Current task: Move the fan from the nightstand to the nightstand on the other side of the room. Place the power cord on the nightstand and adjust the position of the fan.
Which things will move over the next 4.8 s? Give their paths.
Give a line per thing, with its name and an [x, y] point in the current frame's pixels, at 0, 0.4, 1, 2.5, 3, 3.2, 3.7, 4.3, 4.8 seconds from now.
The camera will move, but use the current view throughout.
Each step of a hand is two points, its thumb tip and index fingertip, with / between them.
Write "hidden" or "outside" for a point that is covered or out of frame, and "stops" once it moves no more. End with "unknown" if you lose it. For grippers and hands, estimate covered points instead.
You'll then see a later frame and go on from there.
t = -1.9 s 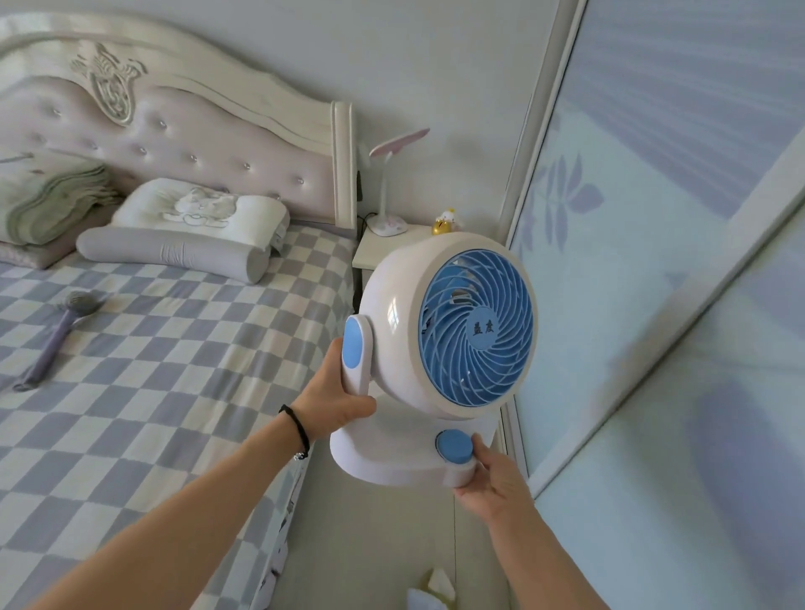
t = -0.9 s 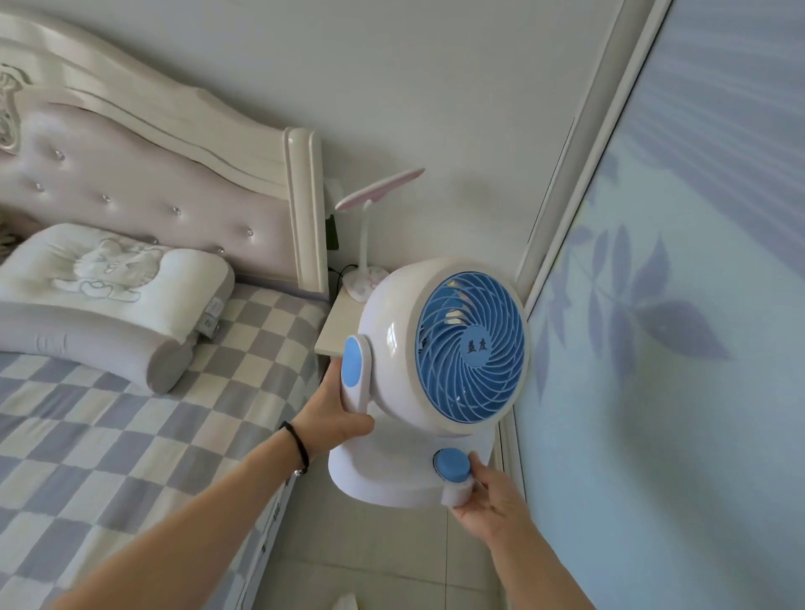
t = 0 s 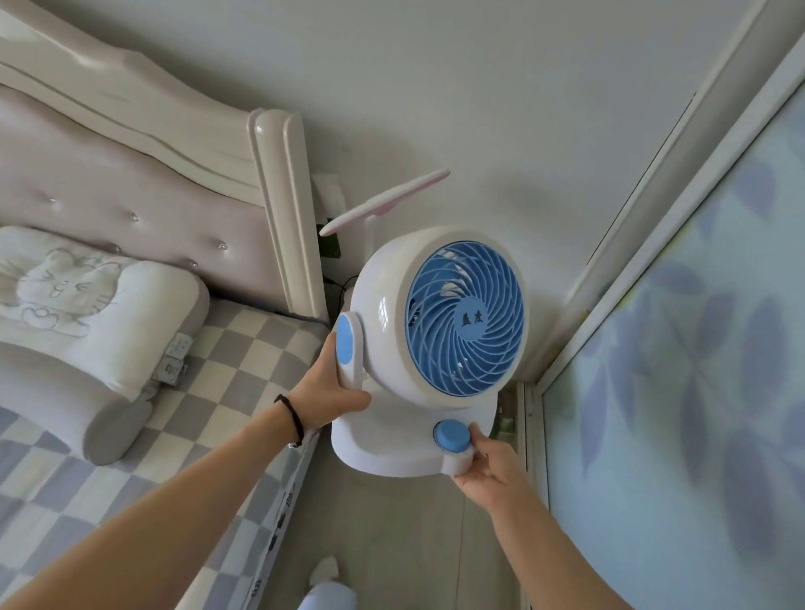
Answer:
white and blue desk fan: [431, 348] [408, 328] [412, 339] [408, 337] [406, 343] [399, 360] stops
white power cord with plug: hidden hidden [365, 354] [363, 361] [337, 334] [337, 317] [346, 277] [445, 290] [485, 285]
left hand: [375, 395]/[364, 329] [354, 356]/[358, 308] [367, 366]/[372, 328] [360, 374]/[369, 332] [337, 330]/[340, 317] [334, 318]/[335, 306] [346, 265]/[354, 252] [439, 284]/[436, 231] [441, 319]/[437, 295]
right hand: [459, 425]/[456, 416] [425, 395]/[422, 391] [422, 391]/[419, 390] [403, 409]/[409, 382] [402, 410]/[411, 381] [391, 411]/[392, 397] [390, 325]/[385, 320] [434, 276]/[432, 276] [520, 281]/[510, 295]

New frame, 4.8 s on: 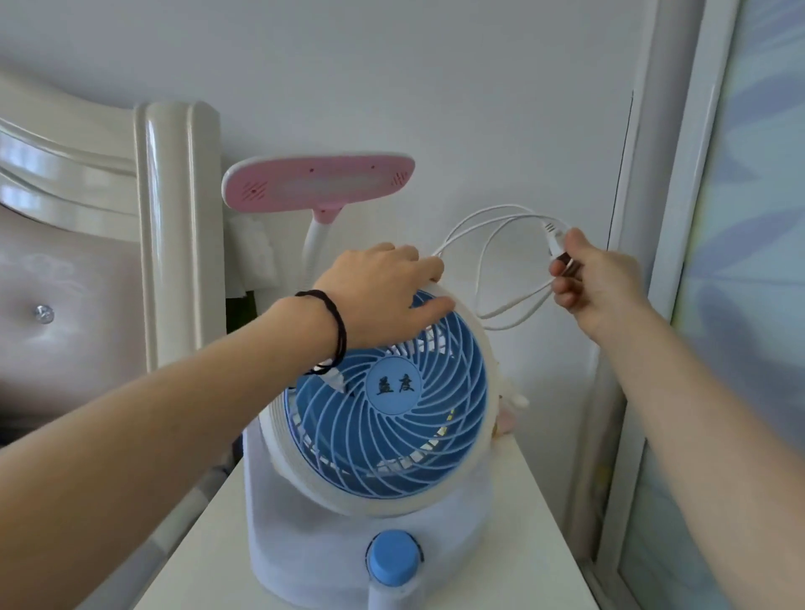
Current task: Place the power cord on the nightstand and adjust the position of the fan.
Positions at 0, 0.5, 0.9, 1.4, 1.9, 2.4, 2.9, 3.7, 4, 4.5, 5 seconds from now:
white and blue desk fan: [375, 430] [337, 437] [328, 426] [328, 426] [328, 426] [328, 426] [328, 426] [355, 417] [396, 415] [407, 412] [405, 420]
white power cord with plug: [506, 262] [506, 302] [535, 300] [529, 314] [542, 394] hidden hidden hidden hidden hidden hidden
left hand: [457, 292]/[436, 274] [395, 257]/[386, 285] [558, 432]/[553, 425] [563, 419]/[559, 399] [560, 431]/[556, 408] [551, 446]/[549, 424] [471, 561]/[483, 549] [352, 571]/[321, 519] [383, 567]/[357, 510] [384, 545]/[366, 493] [373, 530]/[314, 434]
right hand: [562, 231]/[556, 253] [566, 273]/[559, 293] [588, 276]/[580, 293] [548, 309]/[545, 313] [552, 393]/[552, 398] [534, 392]/[543, 382] [477, 459]/[479, 423] [430, 541]/[450, 491] [458, 516]/[480, 483] [455, 520]/[489, 488] [458, 431]/[494, 361]

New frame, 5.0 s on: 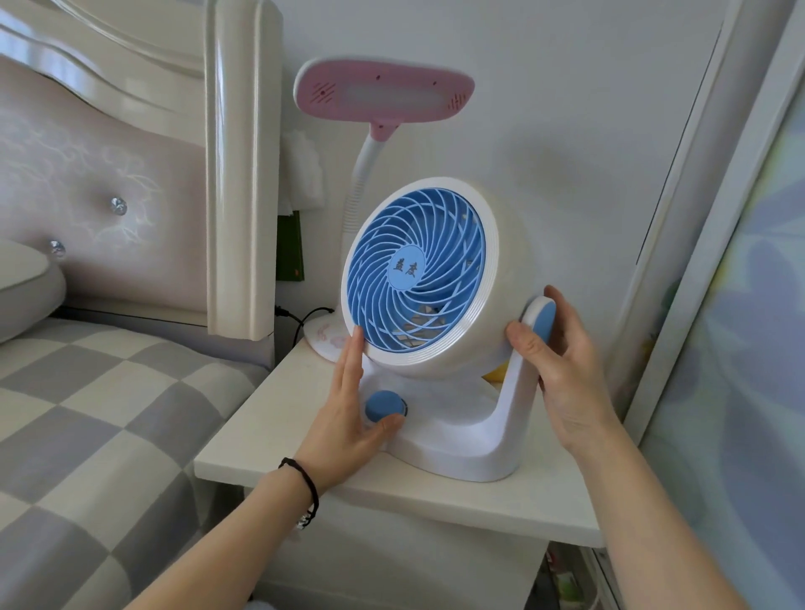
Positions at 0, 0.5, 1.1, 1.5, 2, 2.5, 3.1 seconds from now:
left hand: [406, 411]/[363, 322] [401, 413]/[366, 329] [400, 416]/[371, 339] [401, 416]/[377, 339] [404, 417]/[364, 331] [397, 408]/[356, 327] [397, 400]/[349, 329]
right hand: [497, 327]/[534, 279] [502, 342]/[524, 281] [506, 345]/[527, 277] [498, 346]/[530, 276] [486, 395]/[510, 338] [473, 453]/[502, 414] [487, 455]/[505, 388]

